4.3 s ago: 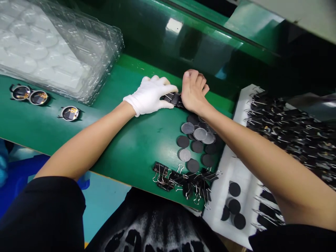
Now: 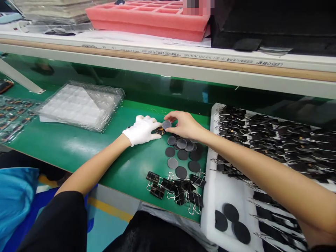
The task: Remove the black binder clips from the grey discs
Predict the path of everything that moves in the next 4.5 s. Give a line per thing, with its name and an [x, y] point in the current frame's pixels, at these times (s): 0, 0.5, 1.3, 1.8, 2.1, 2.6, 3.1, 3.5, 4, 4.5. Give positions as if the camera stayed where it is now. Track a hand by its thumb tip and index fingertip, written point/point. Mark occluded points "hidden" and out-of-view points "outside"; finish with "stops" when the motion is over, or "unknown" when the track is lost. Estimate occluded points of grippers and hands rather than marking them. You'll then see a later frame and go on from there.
round metal watch case: [160, 130] [160, 132] [157, 131] [154, 128] [154, 128] [150, 131] [164, 148] [200, 174] [201, 184] [194, 180]
dark grey disc: [166, 125] [160, 130] [157, 129] [154, 127] [154, 126] [151, 129] [165, 145] [201, 171] [202, 181] [195, 177]
black binder clip: [153, 178] [153, 178] [153, 178] [153, 178] [148, 183] [147, 155] [155, 151] [201, 167] [189, 168] [190, 168]
left hand: [159, 135]/[159, 127] [162, 136]/[159, 122] [161, 137]/[157, 125] [145, 131]/[136, 139] [146, 186]/[146, 180] [142, 153]/[135, 154] [152, 150]/[148, 163] [166, 165]/[177, 156] [171, 131]/[182, 157] [166, 131]/[181, 161]
right hand: [167, 129]/[164, 121] [165, 131]/[158, 129] [146, 183]/[154, 170] [158, 137]/[161, 138] [154, 126]/[157, 123] [148, 129]/[151, 127] [167, 143]/[162, 146] [200, 173]/[195, 165] [197, 185]/[200, 178] [188, 181]/[193, 175]

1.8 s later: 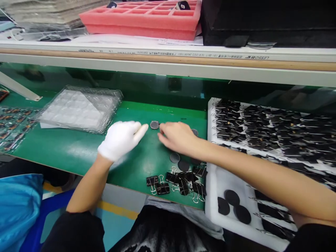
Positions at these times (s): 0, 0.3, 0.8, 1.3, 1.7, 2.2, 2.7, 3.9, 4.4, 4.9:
round metal watch case: [154, 126] [154, 126] [151, 129] [167, 143] [202, 164] [203, 173] [196, 170] [174, 197] [177, 191] [179, 193]
dark grey disc: [154, 125] [154, 124] [151, 127] [167, 140] [202, 161] [204, 170] [197, 167] hidden hidden hidden
black binder clip: [152, 181] [153, 178] [150, 152] [158, 147] [200, 157] [190, 159] [191, 159] [181, 185] [183, 181] [180, 180]
left hand: [146, 129]/[138, 137] [151, 181]/[151, 176] [145, 150]/[138, 152] [155, 146]/[152, 159] [170, 156]/[179, 149] [172, 126]/[184, 150] [167, 126]/[183, 154] [177, 174]/[180, 160] [180, 152]/[183, 167] [180, 147]/[185, 170]
right hand: [160, 133]/[162, 134] [155, 124]/[157, 121] [149, 128]/[151, 125] [169, 138]/[165, 141] [201, 163]/[196, 157] [200, 174]/[202, 167] [191, 172]/[195, 166] [174, 201]/[171, 188] [175, 194]/[170, 183] [175, 192]/[172, 184]

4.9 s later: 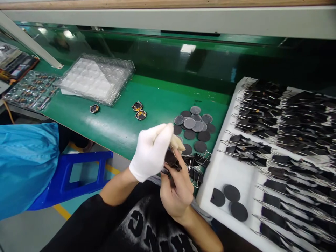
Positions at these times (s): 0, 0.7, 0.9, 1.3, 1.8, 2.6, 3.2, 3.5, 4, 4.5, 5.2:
round metal watch case: [169, 172] [165, 161] [164, 160] [176, 168] [247, 177] [244, 163] stops
round metal watch case: [141, 115] [141, 115] [141, 115] [141, 115] [141, 115] [141, 115] [140, 114] [140, 114] [152, 127] [198, 161] [236, 180]
dark grey disc: [232, 193] [232, 193] [232, 193] [232, 193] [232, 193] [232, 193] [236, 195] [229, 187] [200, 169] [209, 165] [232, 176]
black binder clip: [171, 158] [154, 150] [156, 153] [166, 159] [238, 183] hidden hidden hidden hidden hidden hidden
left hand: [176, 123]/[178, 149] [120, 98]/[157, 142] [124, 104]/[160, 147] [148, 125]/[172, 154] [235, 200]/[269, 161] [240, 162]/[237, 156] [167, 107]/[167, 97] [142, 122]/[142, 106] [155, 131]/[155, 117] [195, 164]/[239, 142] [204, 145]/[185, 140]
right hand: [166, 170]/[162, 161] [166, 166]/[170, 153] [167, 164]/[177, 149] [171, 173]/[189, 160] [281, 220]/[290, 181] [234, 212]/[238, 199] [247, 211]/[228, 186] [231, 186]/[233, 180] [205, 178]/[207, 170] [217, 181]/[217, 172] [234, 179]/[232, 170]

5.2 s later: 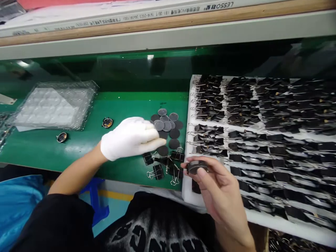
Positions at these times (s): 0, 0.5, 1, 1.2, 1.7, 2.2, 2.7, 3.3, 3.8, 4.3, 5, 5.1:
round metal watch case: [197, 169] [177, 182] [173, 192] [172, 194] [194, 164] [184, 173] [196, 167] [168, 181] [173, 175] [178, 175] [169, 169] [167, 168]
dark grey disc: [197, 165] [177, 179] [184, 171] [187, 168] [194, 161] [185, 170] [196, 164] [169, 178] [175, 171] [181, 171] [171, 166] [170, 165]
black binder clip: [149, 158] [149, 146] [163, 175] [164, 179] [175, 163] [171, 172] [209, 157] [187, 179] [193, 181] [200, 186] [188, 179] [186, 178]
black binder clip: [158, 172] [158, 172] hidden hidden hidden hidden [159, 170] [170, 165] [168, 162] [163, 160] [160, 155] [159, 154]
left hand: [166, 146]/[153, 146] [149, 141]/[139, 148] [164, 193]/[147, 168] [163, 196]/[146, 173] [165, 164]/[146, 165] [159, 174]/[142, 172] [160, 173]/[143, 161] [158, 166]/[149, 171] [147, 137]/[166, 149] [137, 125]/[156, 152] [131, 122]/[154, 148] [132, 122]/[154, 147]
right hand: [196, 168]/[193, 160] [176, 182]/[173, 177] [176, 190]/[165, 189] [179, 193]/[167, 192] [196, 162]/[193, 158] [183, 174]/[177, 168] [198, 165]/[201, 150] [166, 183]/[173, 174] [170, 178]/[180, 175] [175, 175]/[186, 176] [163, 170]/[175, 169] [162, 169]/[174, 169]

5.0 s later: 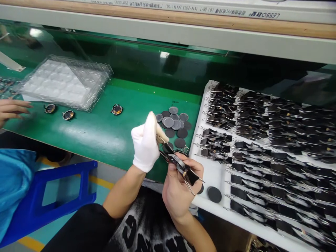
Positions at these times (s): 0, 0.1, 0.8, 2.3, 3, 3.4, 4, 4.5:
round metal watch case: [177, 164] [176, 163] [200, 168] [214, 165] stops
round metal watch case: [117, 109] [117, 109] [117, 109] [117, 109] [176, 162] [198, 174] [199, 174] [197, 178]
dark grey disc: [214, 195] [214, 195] hidden [223, 183] [177, 160] [193, 172] [198, 172] [195, 177]
black binder clip: [192, 177] [191, 176] [213, 174] hidden hidden hidden hidden hidden
black binder clip: [168, 149] [167, 149] [187, 164] hidden hidden hidden hidden hidden
left hand: [153, 111]/[168, 140] [153, 111]/[168, 140] [190, 154]/[194, 151] [120, 113]/[116, 107] [178, 162]/[180, 152] [178, 149]/[177, 135] [160, 147]/[163, 136] [155, 139]/[153, 136]
right hand: [171, 164]/[183, 165] [170, 162]/[183, 164] [198, 196]/[250, 180] [225, 190]/[232, 182] [190, 178]/[180, 168] [193, 174]/[195, 169] [195, 176]/[200, 168] [193, 179]/[195, 173]

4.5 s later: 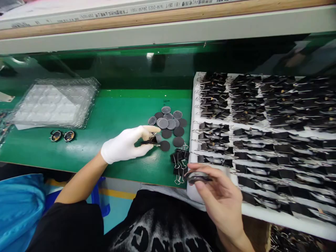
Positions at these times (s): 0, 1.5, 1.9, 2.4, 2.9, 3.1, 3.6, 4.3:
round metal watch case: [198, 178] [202, 177] [197, 175] [251, 189] [205, 188] [192, 193] [195, 198] [205, 189]
dark grey disc: [198, 176] [196, 172] [192, 172] [247, 185] [196, 180] [185, 184] [189, 192] [196, 187]
black binder clip: [153, 140] [178, 173] [180, 176] [226, 193] hidden hidden hidden [208, 196]
black binder clip: hidden hidden hidden [181, 160] [172, 166] [179, 173] [178, 175] [181, 184]
left hand: [151, 144]/[149, 143] [166, 173]/[149, 172] [170, 178]/[150, 176] [187, 169]/[176, 151] [169, 151]/[165, 156] [168, 165]/[172, 164] [167, 179]/[151, 177] [174, 190]/[159, 181]
right hand: [196, 180]/[196, 173] [193, 174]/[196, 166] [188, 178]/[188, 169] [244, 188]/[237, 176] [192, 187]/[191, 180] [181, 191]/[182, 181] [185, 197]/[183, 189] [193, 195]/[190, 170]

